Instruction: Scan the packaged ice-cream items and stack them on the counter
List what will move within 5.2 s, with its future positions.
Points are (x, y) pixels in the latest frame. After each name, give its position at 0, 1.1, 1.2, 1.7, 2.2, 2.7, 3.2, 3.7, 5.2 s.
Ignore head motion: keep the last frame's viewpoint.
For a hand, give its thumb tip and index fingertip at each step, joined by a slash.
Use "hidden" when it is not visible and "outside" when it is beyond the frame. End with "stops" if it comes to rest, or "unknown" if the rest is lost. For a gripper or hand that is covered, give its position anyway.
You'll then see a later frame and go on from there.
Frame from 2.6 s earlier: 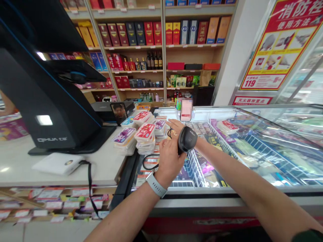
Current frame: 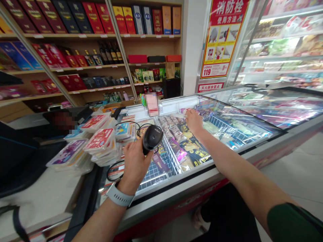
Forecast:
blue-label ice-cream pack: (124, 130) (124, 130) (124, 130) (124, 130) (145, 125) (164, 121) (163, 121) (163, 121) (181, 116)
right hand: (188, 117)/(186, 115) (177, 124)/(176, 121) (171, 125)/(170, 121) (126, 137)/(119, 130) unknown

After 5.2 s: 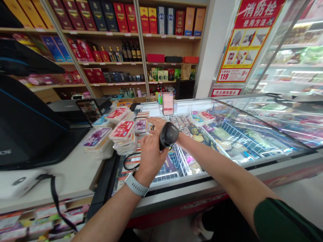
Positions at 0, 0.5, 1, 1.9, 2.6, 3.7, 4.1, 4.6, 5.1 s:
purple-label ice-cream pack: (141, 125) (141, 125) (154, 124) (177, 121) (176, 121) (199, 114) stops

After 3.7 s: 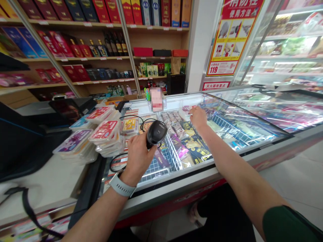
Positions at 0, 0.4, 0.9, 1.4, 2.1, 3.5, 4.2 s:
yellow-label ice-cream pack: (130, 124) (130, 124) hidden hidden (168, 118) (166, 118) (201, 106)
right hand: (193, 115)/(190, 113) (173, 119)/(172, 115) unknown

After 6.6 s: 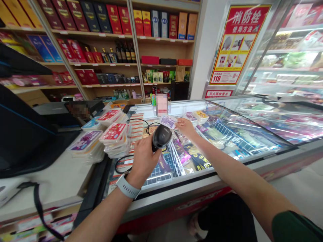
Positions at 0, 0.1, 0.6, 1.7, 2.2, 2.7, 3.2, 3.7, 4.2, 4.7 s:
purple-label ice-cream pack: (168, 122) (172, 121) (173, 118) (173, 117) (191, 115) stops
red-label ice-cream pack: (114, 132) (114, 132) (114, 132) (114, 132) (114, 132) (114, 132) (114, 132) (116, 131) (166, 119) (173, 121)
right hand: (175, 124)/(175, 124) (178, 124)/(177, 124) (178, 121)/(178, 121) (179, 121)/(179, 120) (196, 118)/(194, 115) (191, 121)/(190, 116) (148, 130)/(142, 120) (131, 131)/(119, 127) (171, 119)/(168, 116) (179, 121)/(178, 118)

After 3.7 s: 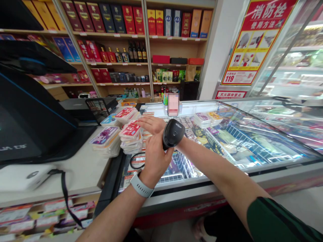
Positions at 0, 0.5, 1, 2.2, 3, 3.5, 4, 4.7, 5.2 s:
red-label ice-cream pack: (132, 128) (179, 119) (185, 122) (186, 118) (180, 117) (179, 118) (180, 118) (218, 114) (223, 130)
right hand: (145, 129)/(134, 125) (183, 119)/(181, 115) (191, 121)/(190, 119) (192, 118)/(191, 116) (187, 116)/(185, 114) (185, 117)/(184, 114) (186, 116)/(185, 114) (223, 114)/(222, 112) (228, 134)/(224, 132)

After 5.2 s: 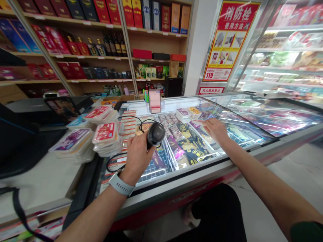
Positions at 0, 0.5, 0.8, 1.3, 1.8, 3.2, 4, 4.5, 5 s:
red-label ice-cream pack: (104, 132) (104, 132) (104, 132) (110, 132) (146, 117) (159, 114) (199, 108) (199, 122) (197, 124)
right hand: (205, 126)/(202, 125) (183, 126)/(179, 121) (141, 125)/(131, 117) (121, 127)/(113, 125) (154, 117)/(153, 115) (165, 113)/(164, 112) (201, 111)/(201, 108) (204, 126)/(202, 123) (197, 126)/(197, 121)

